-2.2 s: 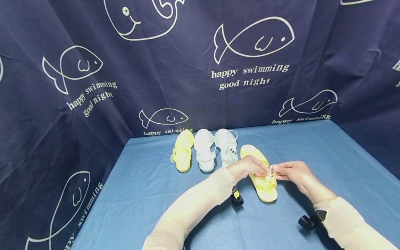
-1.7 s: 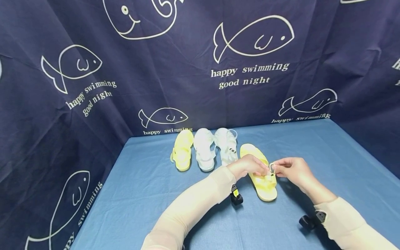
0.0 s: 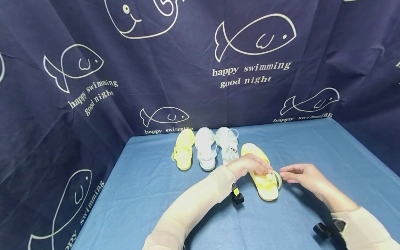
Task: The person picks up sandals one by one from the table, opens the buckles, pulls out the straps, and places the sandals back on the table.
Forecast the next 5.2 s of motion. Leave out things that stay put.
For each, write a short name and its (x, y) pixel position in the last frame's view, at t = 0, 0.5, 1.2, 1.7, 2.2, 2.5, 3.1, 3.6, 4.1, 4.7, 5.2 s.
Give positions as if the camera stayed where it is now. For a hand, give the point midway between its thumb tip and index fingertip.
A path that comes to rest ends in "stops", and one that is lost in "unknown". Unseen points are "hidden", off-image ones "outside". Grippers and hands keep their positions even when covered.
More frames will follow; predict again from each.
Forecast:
left hand: (276, 171) (277, 171) (276, 168) (272, 167) (271, 167) (270, 168) (264, 161) (256, 158) (253, 156) (255, 156) (258, 155)
right hand: (284, 173) (279, 169) (275, 170) (272, 170) (275, 169) (276, 168) (278, 168) (279, 169) (279, 168) (277, 168) (274, 168)

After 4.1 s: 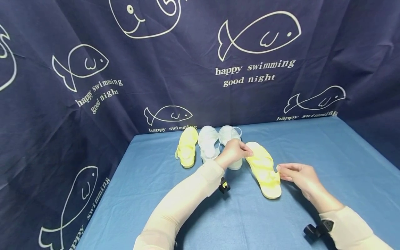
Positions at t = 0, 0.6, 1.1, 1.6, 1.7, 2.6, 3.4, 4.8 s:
left hand: (256, 154) (258, 154) (261, 153) (263, 155) (264, 155) (262, 153) (260, 173) (264, 177)
right hand: (282, 167) (280, 166) (277, 167) (276, 167) (275, 167) (276, 167) (280, 175) (275, 178)

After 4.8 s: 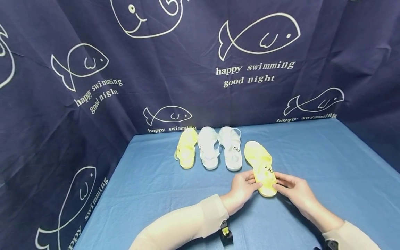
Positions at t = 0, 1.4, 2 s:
yellow sandal: (261, 168) (259, 147) (258, 146)
left hand: (264, 177) (264, 155) (265, 155)
right hand: (276, 179) (272, 154) (273, 154)

